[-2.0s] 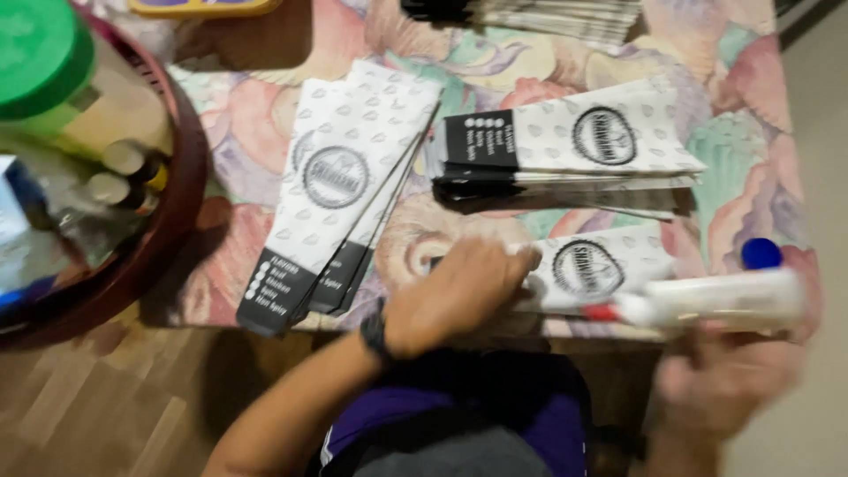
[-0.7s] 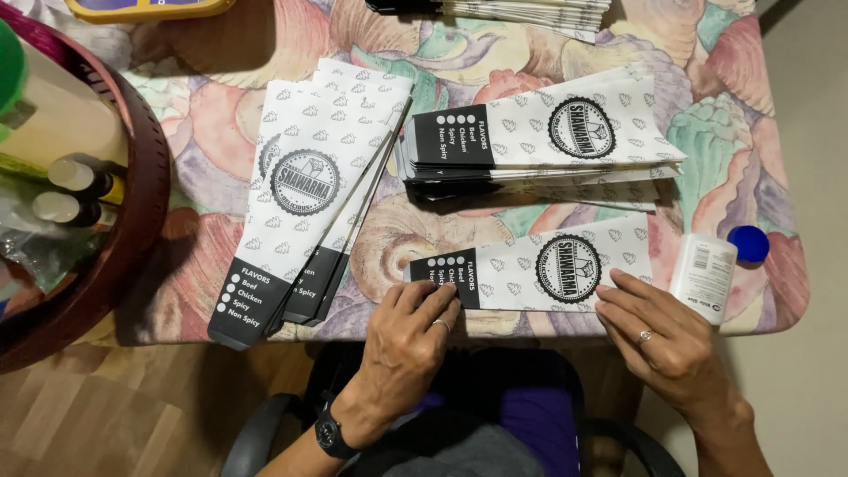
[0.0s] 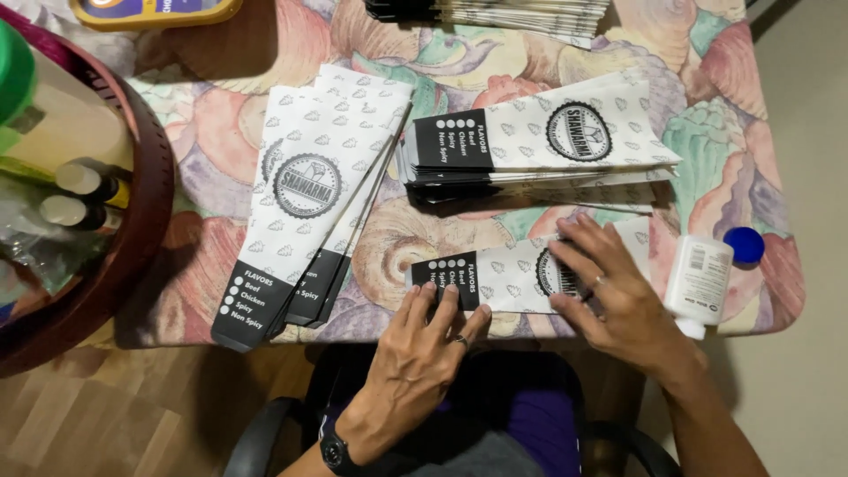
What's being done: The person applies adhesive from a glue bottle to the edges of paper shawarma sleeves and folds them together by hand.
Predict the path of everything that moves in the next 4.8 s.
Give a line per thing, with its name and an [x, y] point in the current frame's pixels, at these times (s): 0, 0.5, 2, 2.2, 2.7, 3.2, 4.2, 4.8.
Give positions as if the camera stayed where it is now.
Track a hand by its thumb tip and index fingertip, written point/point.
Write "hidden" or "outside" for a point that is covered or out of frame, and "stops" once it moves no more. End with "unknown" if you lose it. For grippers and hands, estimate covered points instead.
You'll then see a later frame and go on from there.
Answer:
white glue bottle with red nozzle: [698, 282] [698, 282] [698, 282] [698, 282] [698, 282] [756, 294] [718, 316] [478, 317]
black and white shawarma sleeve: [530, 276] [533, 272] [475, 324] [362, 220] [294, 218] stops
black and white shawarma sleeve: [539, 135] [539, 135] [539, 135] [551, 135] [525, 277] [530, 275] [531, 273] [524, 262]
left hand: [457, 336]/[484, 306] [514, 297]/[513, 244] [447, 338]/[442, 330] [305, 252]/[287, 242] [411, 284]/[432, 253] [443, 311]/[470, 301] [463, 267]/[448, 264] [459, 252]/[448, 252]
right hand: [553, 299]/[555, 244] [549, 313]/[551, 235] [591, 209]/[589, 172] [599, 190]/[562, 153] [595, 289]/[605, 285] [742, 310]/[771, 292] [700, 316]/[751, 314] [461, 338]/[484, 301]

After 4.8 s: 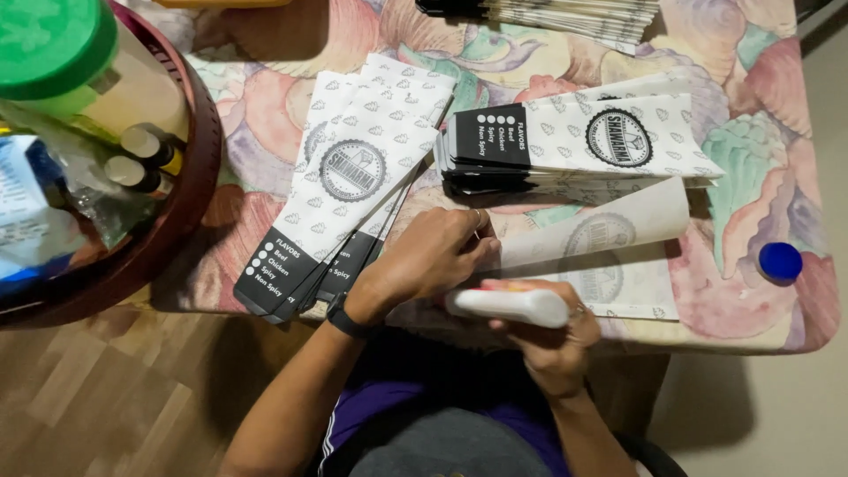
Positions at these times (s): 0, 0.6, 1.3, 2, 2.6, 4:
white glue bottle with red nozzle: [510, 306] [777, 300] [746, 294] [746, 294] [746, 294] hidden
black and white shawarma sleeve: [556, 258] [567, 269] [564, 270] [554, 272] [549, 276] [538, 403]
black and white shawarma sleeve: [580, 136] [580, 136] [580, 136] [580, 136] [580, 136] [610, 233]
left hand: [493, 243]/[481, 243] [476, 301]/[490, 295] [504, 309]/[515, 294] [511, 316]/[507, 298] [531, 342]/[457, 245] [447, 416]/[478, 412]
right hand: [492, 325]/[517, 291] [790, 292]/[816, 294] [624, 311]/[625, 303] [581, 311]/[599, 235] [577, 313]/[616, 227] [635, 299]/[609, 247]

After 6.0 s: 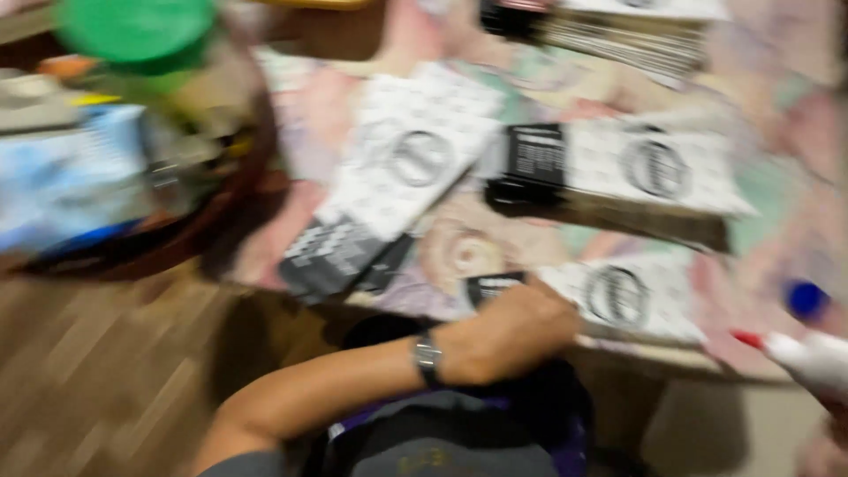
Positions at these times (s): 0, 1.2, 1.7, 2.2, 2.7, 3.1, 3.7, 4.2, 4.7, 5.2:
white glue bottle with red nozzle: [811, 360] hidden hidden outside [820, 397] [778, 379] [563, 334] [785, 337] [780, 345] [780, 345]
black and white shawarma sleeve: [586, 295] [604, 302] [600, 304] [592, 295] [601, 306] [601, 305] [602, 293] [597, 306] [591, 307] [588, 306]
left hand: [555, 326]/[562, 336] [575, 310]/[562, 284] [596, 358]/[573, 313] [568, 326]/[578, 305] [544, 289]/[545, 287] [548, 284]/[547, 282] [557, 269]/[543, 272] [542, 323]/[556, 319] [555, 334]/[557, 329] [490, 343]/[536, 328]

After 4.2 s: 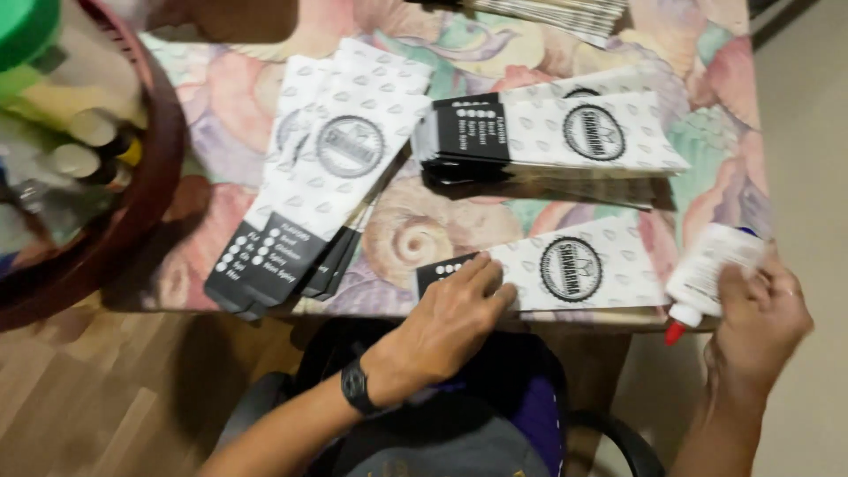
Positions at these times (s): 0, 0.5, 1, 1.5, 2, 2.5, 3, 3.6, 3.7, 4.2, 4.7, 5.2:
white glue bottle with red nozzle: [712, 272] [708, 281] [708, 281] [708, 281] [708, 281] [708, 281] [772, 294] [728, 307] [714, 306] [740, 302] [581, 287] [567, 271]
black and white shawarma sleeve: [541, 273] [536, 274] [533, 274] [540, 270] [442, 220] [336, 182] stops
black and white shawarma sleeve: [556, 133] [556, 133] [556, 133] [556, 133] [562, 133] [539, 248] [539, 246] [540, 246] [540, 247] [540, 237] [544, 230] [552, 231]
left hand: [490, 300]/[503, 293] [504, 309]/[505, 303] [442, 329]/[484, 306] [548, 324]/[532, 251] [360, 239]/[351, 217] [427, 234]/[431, 200] [487, 268]/[494, 273] [474, 263]/[486, 273] [481, 250]/[481, 269] [480, 228]/[482, 223] [492, 216]/[490, 215] [502, 229]/[493, 219]
right hand: [726, 265]/[747, 267] [591, 301]/[590, 294] [560, 293]/[559, 237] [572, 297]/[601, 223] [588, 179]/[593, 140] [610, 281]/[610, 258] [757, 299]/[794, 296] [717, 312]/[762, 317] [694, 311]/[744, 310] [727, 304]/[774, 321] [574, 298]/[613, 286] [611, 288]/[623, 256]

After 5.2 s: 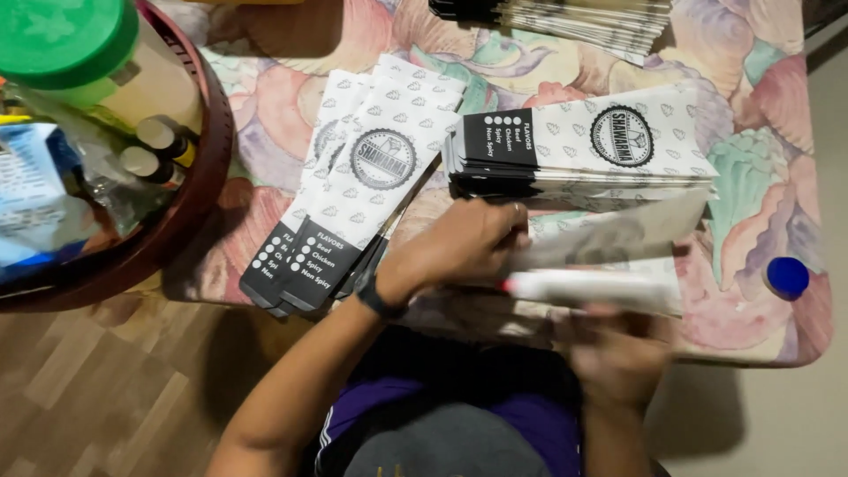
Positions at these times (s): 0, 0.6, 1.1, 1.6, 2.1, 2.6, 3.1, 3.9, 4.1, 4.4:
white glue bottle with red nozzle: [590, 290] [761, 305] [761, 305] [761, 305] [746, 302] [789, 338] [780, 323] [540, 296] [514, 289] [745, 306]
black and white shawarma sleeve: [576, 249] [560, 269] [561, 266] [538, 311] [351, 189] stops
left hand: [524, 244]/[517, 233] [532, 326]/[547, 286] [514, 341]/[477, 260] [459, 305]/[473, 279] [427, 238]/[425, 215] [499, 273]/[505, 280] [488, 254]/[492, 255] [511, 242]/[497, 245] [513, 246]/[496, 247] [509, 299]/[537, 275]
right hand: [636, 310]/[650, 278] [577, 343]/[594, 287] [609, 347]/[664, 289] [710, 330]/[687, 289] [747, 311]/[788, 287] [785, 342]/[811, 344] [763, 320]/[807, 320] [531, 309]/[557, 285] [515, 306]/[537, 284] [745, 307]/[804, 289]

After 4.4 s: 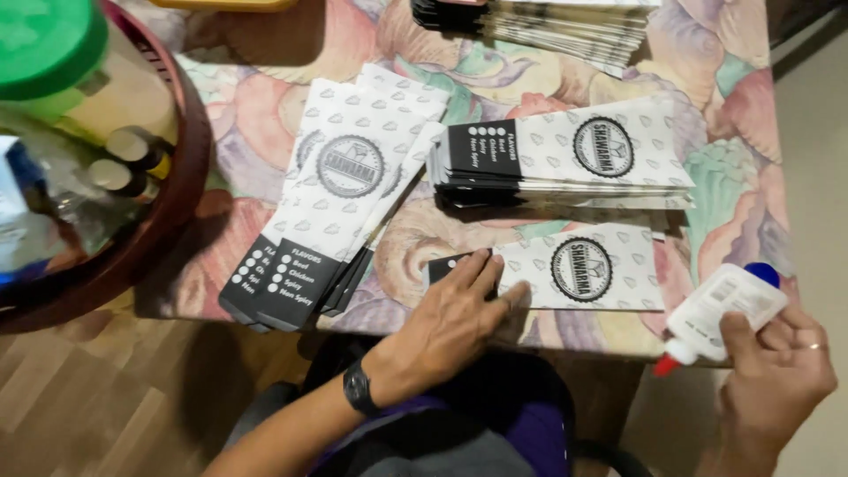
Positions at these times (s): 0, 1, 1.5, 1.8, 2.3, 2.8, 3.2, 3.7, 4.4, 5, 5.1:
black and white shawarma sleeve: [547, 272] [551, 274] [412, 235] [346, 221] stops
black and white shawarma sleeve: [566, 147] [566, 147] [575, 147] [561, 182] [531, 298] stops
stack of shawarma sleeves: [563, 176] [563, 176] [563, 176] [563, 176] [580, 165] [586, 159] [591, 157] [585, 161] [585, 159] [584, 162] [581, 164]
left hand: [496, 309]/[523, 285] [530, 337]/[542, 292] [356, 271]/[348, 228] [329, 232]/[309, 205] [540, 199]/[540, 171] [536, 192]/[535, 173] [546, 185]/[560, 177] [534, 206]/[534, 194] [541, 195]/[542, 188] [526, 196]/[560, 168] [522, 192]/[547, 167]
right hand: [724, 312]/[779, 295] [648, 329]/[642, 304] [619, 212]/[621, 168] [607, 222]/[591, 196] [599, 251]/[600, 229] [591, 229]/[588, 200] [597, 231]/[588, 204] [609, 237]/[583, 200] [680, 235]/[657, 191] [700, 261]/[714, 216] [699, 272]/[701, 234]

